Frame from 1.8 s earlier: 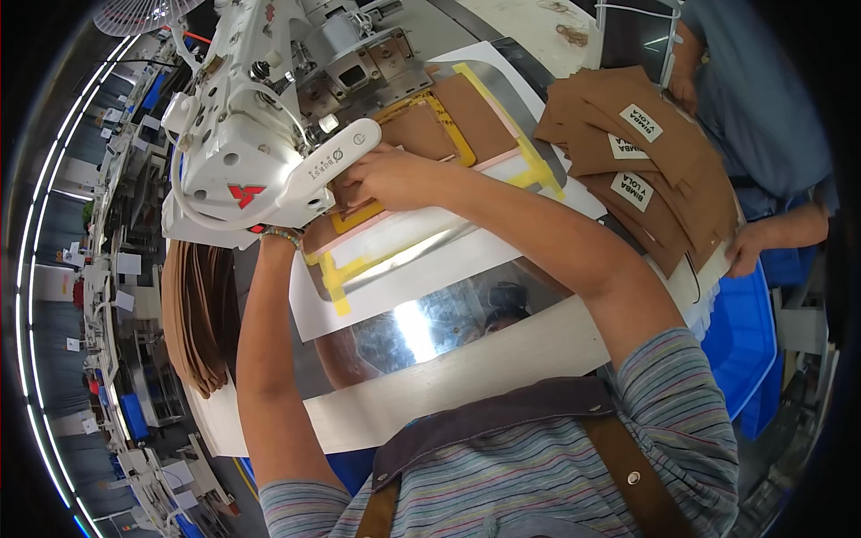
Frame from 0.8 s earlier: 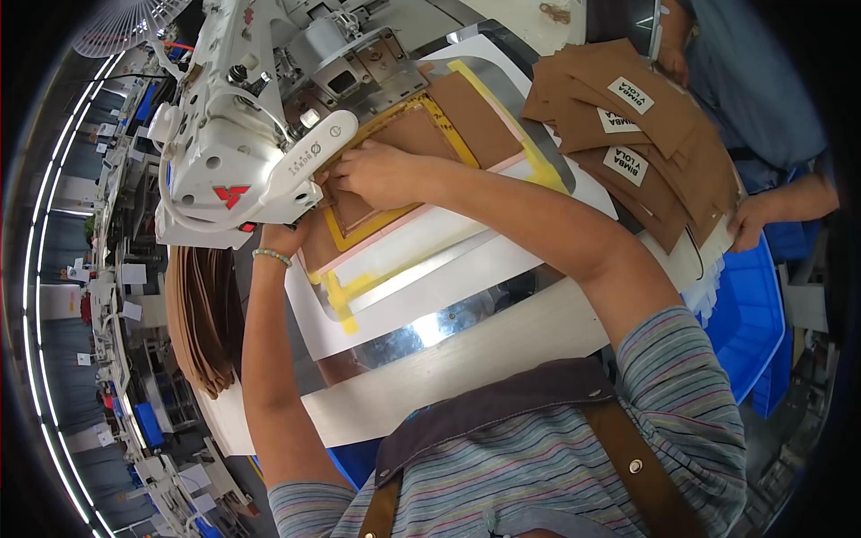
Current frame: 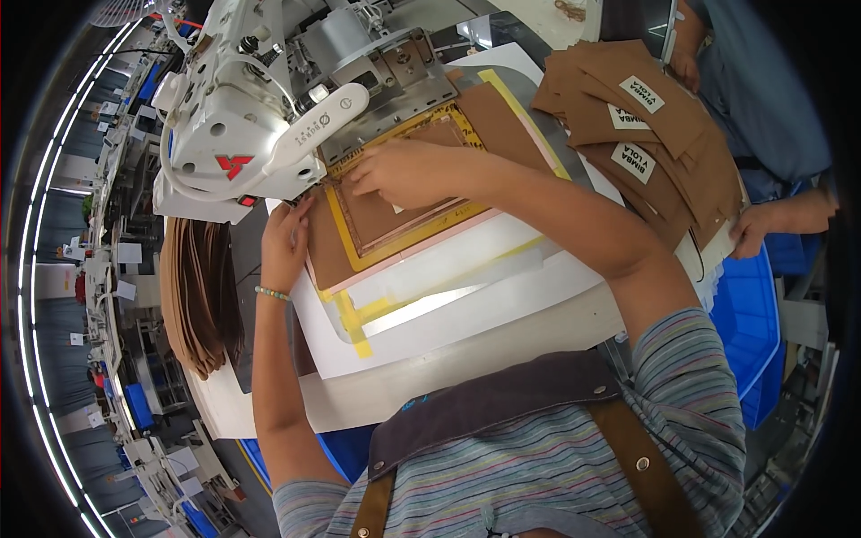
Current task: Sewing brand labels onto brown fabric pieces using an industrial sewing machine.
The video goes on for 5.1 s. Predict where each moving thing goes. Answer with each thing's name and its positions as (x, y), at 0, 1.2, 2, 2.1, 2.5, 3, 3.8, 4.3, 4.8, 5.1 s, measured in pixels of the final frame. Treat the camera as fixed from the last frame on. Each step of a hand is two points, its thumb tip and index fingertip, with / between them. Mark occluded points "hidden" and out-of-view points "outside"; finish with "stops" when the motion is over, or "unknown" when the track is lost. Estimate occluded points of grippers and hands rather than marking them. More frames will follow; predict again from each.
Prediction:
brown fabric panel with labelled pocket: (417, 182) (412, 188) (396, 194) (390, 195) (366, 207) (342, 222) (327, 231) (325, 231) stops
left hand: (303, 222)/(308, 201) (387, 224)/(377, 185) (375, 227)/(357, 191) (370, 228)/(351, 194) (351, 231)/(330, 203) (280, 248)/(273, 227) (353, 240)/(345, 211) (336, 238)/(338, 212) (345, 238)/(352, 210) (345, 236)/(353, 208)
right hand: (387, 191)/(362, 194) (471, 165)/(451, 139) (455, 171)/(435, 145) (448, 174)/(430, 149) (422, 186)/(412, 167) (394, 201)/(387, 186) (409, 221)/(396, 197) (402, 260)/(371, 251) (399, 264)/(375, 251) (395, 265)/(374, 249)

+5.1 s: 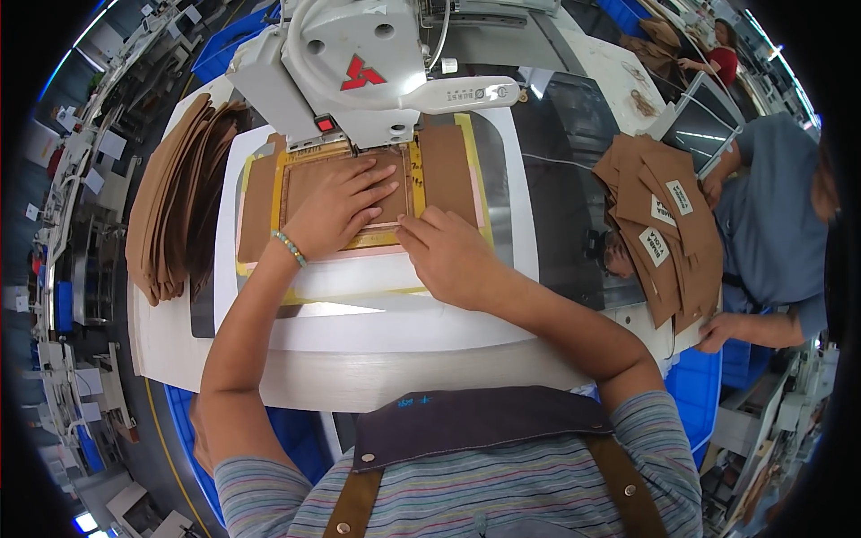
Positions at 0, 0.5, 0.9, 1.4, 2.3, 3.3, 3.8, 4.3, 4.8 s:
brown fabric panel with labelled pocket: (357, 191) (357, 178) (353, 162) (364, 154) (343, 142) (420, 123) (392, 129) (289, 198) (286, 215)
left hand: (374, 209)/(393, 186) (369, 207)/(388, 189) (373, 191)/(390, 167) (372, 173)/(386, 152) (249, 163)/(247, 146) (325, 145)/(321, 129) (309, 144)/(307, 131) (222, 240)/(210, 227) (219, 249)/(210, 234)
right hand: (419, 257)/(404, 233) (415, 246)/(403, 221) (404, 223)/(396, 194) (414, 217)/(408, 191) outside (481, 153)/(485, 160) (494, 149)/(499, 156) (519, 147)/(516, 145) (516, 147)/(514, 147)

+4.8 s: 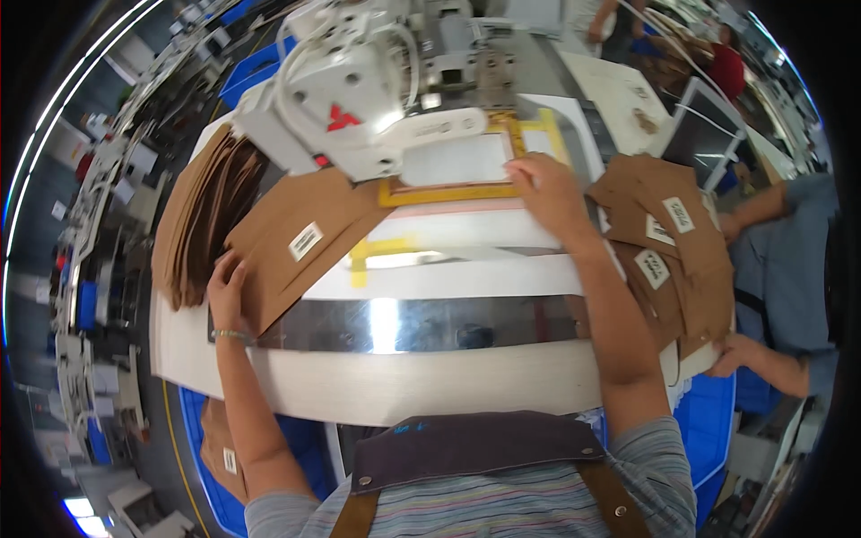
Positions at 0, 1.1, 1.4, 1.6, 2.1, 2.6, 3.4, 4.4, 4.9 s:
left hand: (238, 266)/(231, 252) (235, 275)/(229, 260) (238, 277)/(233, 263) (237, 279)/(233, 266) (232, 286)/(228, 274) (288, 314)/(279, 280) (425, 287)/(444, 254) (403, 259)/(415, 234) (449, 290)/(473, 247)
right hand: (511, 175)/(510, 175) (488, 177)/(494, 185) (484, 178)/(488, 186) (485, 177)/(489, 186) (482, 179)/(486, 188) (491, 174)/(494, 184) (507, 176)/(504, 172) (420, 255)/(422, 232) (470, 303)/(478, 256)

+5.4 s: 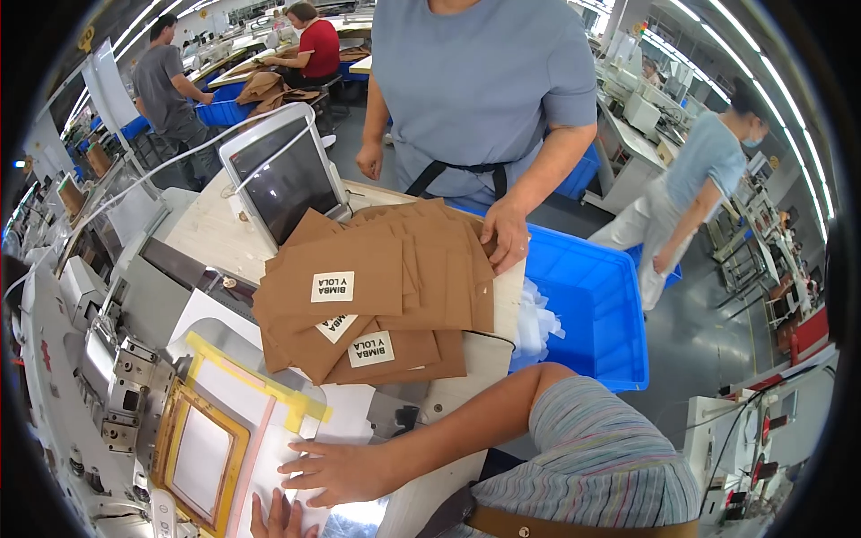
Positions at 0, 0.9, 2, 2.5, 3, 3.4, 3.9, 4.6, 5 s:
thin translucent white strip: hidden hidden hidden (306, 518) (308, 533) (312, 528) (335, 526) stops
left hand: (313, 528)/(294, 500) (306, 530)/(295, 509) (303, 531)/(291, 506) (312, 534)/(292, 514) (317, 527)/(278, 499) (302, 524)/(293, 509) (291, 534)/(266, 509) outside/(240, 532) outside/(267, 513)
right hand: (327, 503)/(317, 500) (325, 508)/(312, 494) (323, 510)/(316, 496) (328, 512)/(323, 498) (317, 507)/(317, 498) (322, 505)/(307, 497) (300, 491)/(291, 485) (351, 459)/(316, 426) (374, 497)/(339, 458)

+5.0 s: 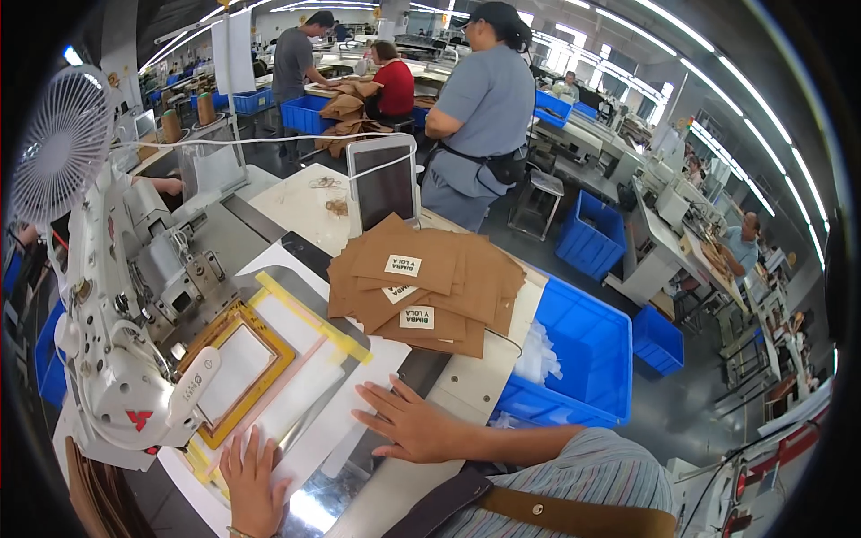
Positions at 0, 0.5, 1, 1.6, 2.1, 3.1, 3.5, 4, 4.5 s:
thin translucent white strip: (344, 448) (374, 470) (272, 509) (331, 486) (267, 385) hidden hidden hidden hidden
left hand: (288, 480)/(266, 443) (286, 486)/(272, 452) (254, 506)/(265, 488) (335, 482)/(330, 475) (277, 486)/(267, 472) (256, 461)/(218, 442) (253, 461)/(215, 438) stops
right hand: (375, 451)/(357, 407) (376, 460)/(357, 460) (319, 498)/(280, 492) (357, 474)/(315, 454) (281, 376)/(278, 375) (248, 357)/(251, 354) (275, 354)/(269, 348) (274, 349)/(268, 345) (285, 344)/(286, 347)

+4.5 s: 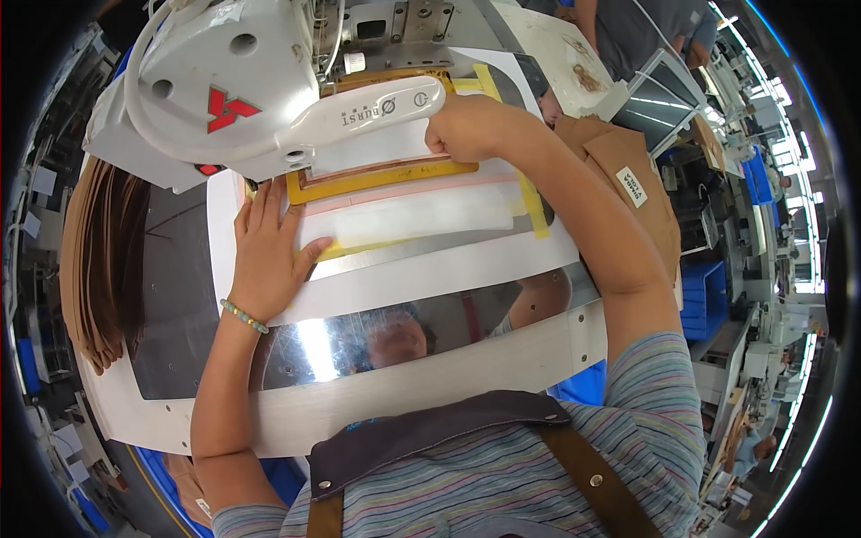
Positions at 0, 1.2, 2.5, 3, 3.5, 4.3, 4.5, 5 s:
plain brown fabric panel: hidden (80, 267) (189, 244) (217, 213) (378, 140) (390, 136) (389, 138) (370, 150)
left hand: (322, 236)/(296, 188) (84, 221)/(77, 217) (172, 345)/(167, 333) (154, 314)/(155, 300) (259, 220)/(277, 196) (261, 243)/(263, 206) stops
right hand: (457, 148)/(452, 152) (462, 138)/(445, 134) (297, 247)/(274, 237) (342, 233)/(335, 229) (513, 179)/(508, 172) (499, 195)/(503, 162) (500, 201)/(506, 168) (517, 192)/(515, 162)

